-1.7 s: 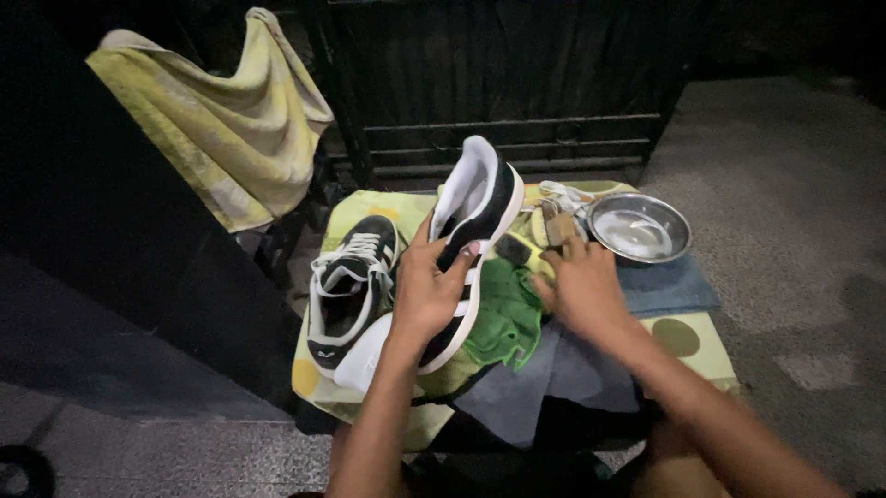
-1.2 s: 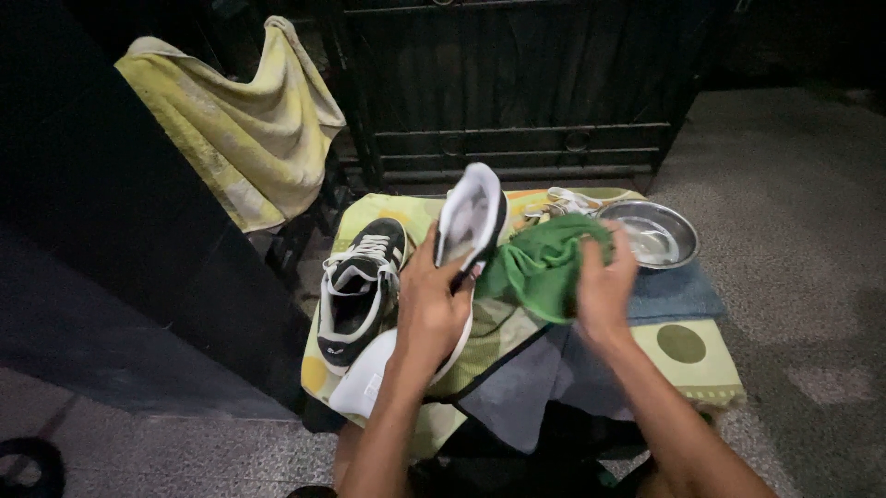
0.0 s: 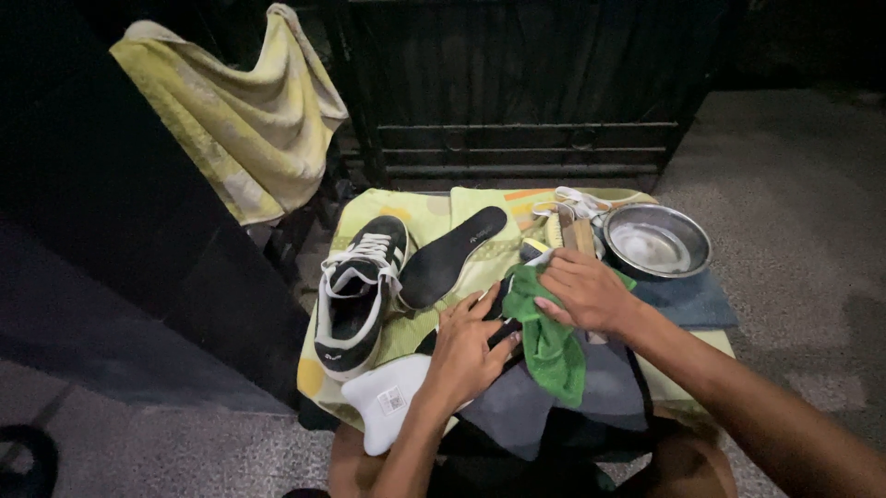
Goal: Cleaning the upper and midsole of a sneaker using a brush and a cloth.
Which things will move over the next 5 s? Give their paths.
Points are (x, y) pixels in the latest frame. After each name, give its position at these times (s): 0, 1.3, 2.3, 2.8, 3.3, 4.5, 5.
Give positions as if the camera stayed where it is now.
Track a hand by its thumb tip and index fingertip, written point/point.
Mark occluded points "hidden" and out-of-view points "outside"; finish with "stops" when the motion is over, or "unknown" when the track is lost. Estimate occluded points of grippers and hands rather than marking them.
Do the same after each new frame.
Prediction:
unlaced black sneaker with white stripes: (496, 315) (491, 308) (487, 340) (495, 331) (496, 331) (495, 327) (493, 310)
green cloth: (548, 329) (540, 332) (541, 307) (537, 293) (536, 303) (577, 287) (628, 158)
left hand: (519, 335)/(495, 356) (506, 329)/(509, 311) (467, 299)/(461, 281) (471, 303)/(469, 282) (471, 304)/(475, 286) (480, 302)/(475, 293) (457, 278)/(452, 266)
right hand: (536, 301)/(546, 287) (518, 278)/(547, 285) (515, 272)/(497, 274) (531, 255)/(523, 258) (546, 258)/(538, 247) (575, 258)/(578, 254) (649, 94)/(645, 86)

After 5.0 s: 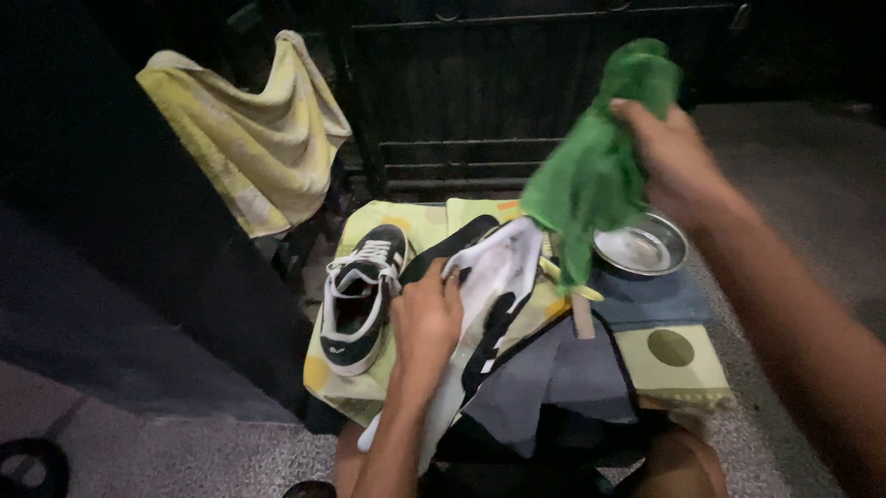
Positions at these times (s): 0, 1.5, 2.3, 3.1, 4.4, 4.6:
unlaced black sneaker with white stripes: (485, 304) (541, 248) (529, 276) (522, 268) stops
green cloth: (601, 163) (463, 272) stops
blue and yellow scrub brush: (573, 284) (650, 235) (649, 230) (488, 349) (481, 343) (469, 373)
left hand: (451, 275)/(447, 265) (515, 207)/(505, 199) (461, 339)/(450, 339) (433, 314)/(457, 304) (429, 304)/(452, 296) (429, 303)/(462, 298)
right hand: (614, 107)/(612, 100) (653, 249)/(661, 232) (650, 244)/(655, 210) (491, 375)/(485, 323) (488, 365)/(476, 324) (477, 404)/(466, 347)

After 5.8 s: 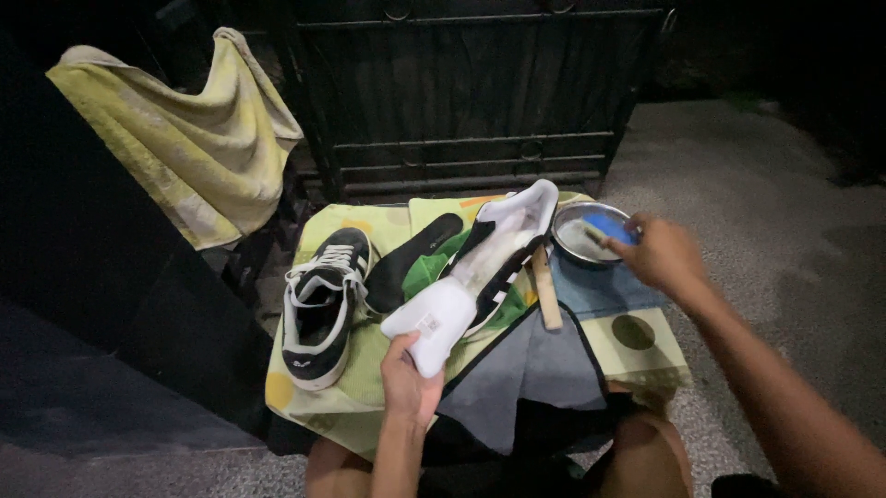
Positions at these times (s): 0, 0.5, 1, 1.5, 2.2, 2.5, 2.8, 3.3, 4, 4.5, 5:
blue and yellow scrub brush: (608, 230) (613, 217) (464, 309) (452, 331) (450, 318) (442, 329) (446, 323) (457, 314) (425, 357) (434, 350) (443, 354)
left hand: (419, 334)/(418, 309) (376, 315)/(410, 285) (384, 316)/(416, 291) (388, 317)/(427, 289) (438, 337)/(424, 329) (441, 339)/(437, 314) (440, 341)/(430, 331) (441, 335)/(428, 329) (443, 324)/(451, 321) (440, 334)/(448, 319) (390, 318)/(428, 297)
right hand: (607, 243)/(625, 231) (606, 235)/(620, 202) (462, 329)/(457, 282) (456, 352)/(442, 313) (455, 339)/(440, 298) (449, 342)/(437, 299) (451, 342)/(433, 307) (463, 331)/(446, 293) (430, 381)/(406, 334) (444, 370)/(419, 329) (446, 378)/(432, 327)

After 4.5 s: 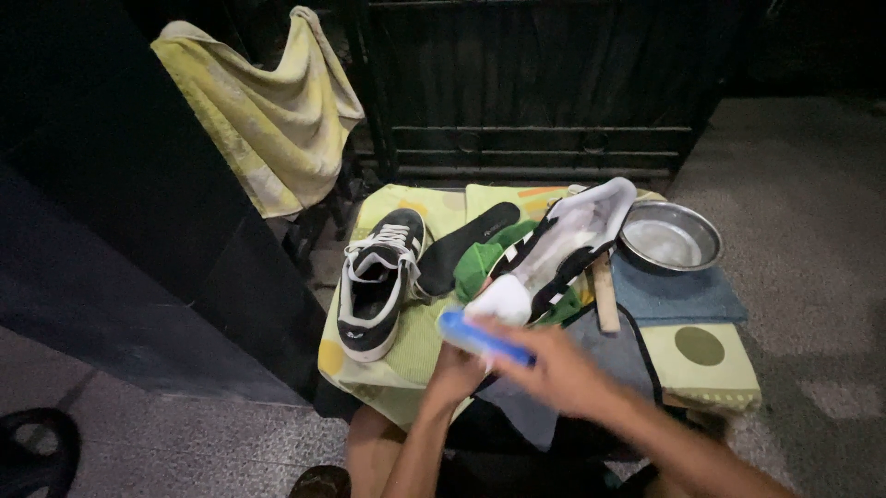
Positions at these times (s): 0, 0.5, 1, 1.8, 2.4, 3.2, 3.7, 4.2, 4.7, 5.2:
blue and yellow scrub brush: (486, 339) (494, 344) (503, 337) (524, 319) (493, 319) (505, 267) (512, 258) (508, 271) (497, 297) (500, 309)
left hand: (491, 324)/(499, 309) (443, 303)/(481, 285) (441, 301)/(480, 291) (444, 299)/(469, 275) (425, 279)/(482, 267) (501, 306)/(492, 281) (505, 279)/(510, 302) (496, 286)/(501, 301) (505, 322)/(462, 293) (516, 300)/(512, 300)
right hand: (495, 360)/(471, 316) (496, 367)/(485, 316) (504, 362)/(493, 319) (521, 336)/(518, 292) (499, 341)/(471, 297) (506, 283)/(484, 247) (515, 277)/(493, 237) (515, 295)/(497, 253) (499, 323)/(481, 291) (502, 327)/(480, 293)

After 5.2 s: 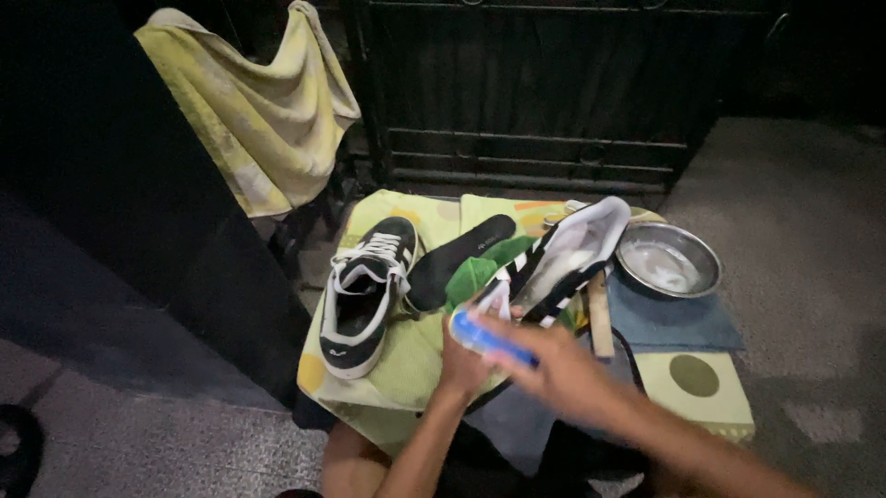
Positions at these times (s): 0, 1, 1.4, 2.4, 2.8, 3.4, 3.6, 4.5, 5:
blue and yellow scrub brush: (493, 340) (669, 252) (704, 235) (505, 311) (521, 297) (486, 331) (513, 302) (490, 330) (486, 352)
left hand: (509, 327)/(505, 326) (501, 302)/(508, 299) (499, 302)/(505, 295) (485, 328)/(483, 342) (501, 316)/(502, 329) (486, 310)/(476, 300) (489, 313)/(498, 311) (492, 331)/(465, 317) (499, 317)/(503, 314)
right hand: (494, 360)/(472, 321) (670, 273)/(684, 259) (699, 257)/(713, 210) (501, 328)/(496, 295) (517, 319)/(510, 273) (487, 358)/(478, 303) (513, 318)/(509, 269) (489, 357)/(478, 309) (480, 376)/(467, 323)

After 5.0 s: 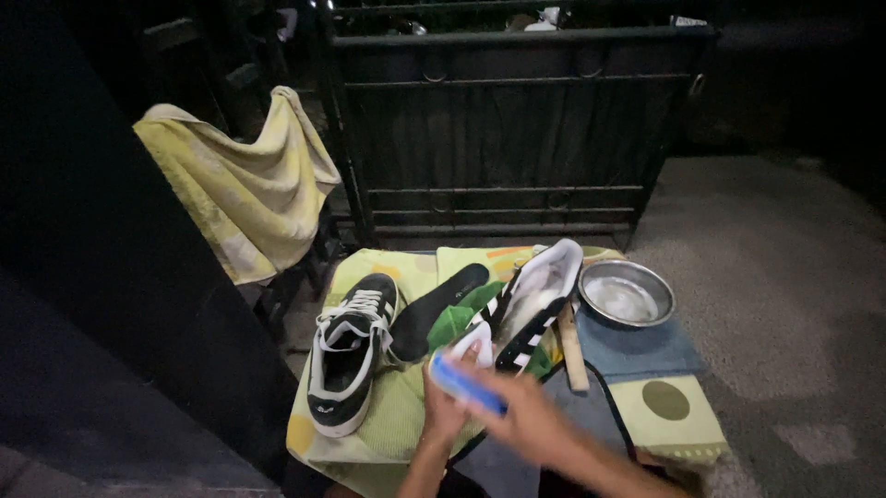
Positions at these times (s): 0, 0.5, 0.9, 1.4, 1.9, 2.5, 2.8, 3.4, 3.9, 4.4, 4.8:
blue and yellow scrub brush: (467, 383) (469, 378) (489, 346) (486, 352) (472, 377) (505, 364) (506, 363) (484, 384) (471, 359) (491, 395) (499, 352)
left hand: (480, 351)/(483, 348) (476, 350)/(482, 347) (471, 360)/(479, 364) (486, 371)/(463, 356) (484, 373)/(463, 359) (455, 359)/(448, 358) (427, 358)/(441, 355) (428, 356)/(445, 346) (426, 344)/(451, 344) (419, 355)/(440, 329) (423, 345)/(452, 334)
right hand: (463, 406)/(448, 357) (471, 400)/(455, 359) (484, 365)/(480, 321) (484, 380)/(479, 346) (464, 401)/(456, 363) (497, 379)/(507, 337) (496, 376)/(505, 336) (474, 404)/(480, 359) (464, 379)/(467, 342) (480, 412)/(486, 365) (491, 367)/(495, 328)

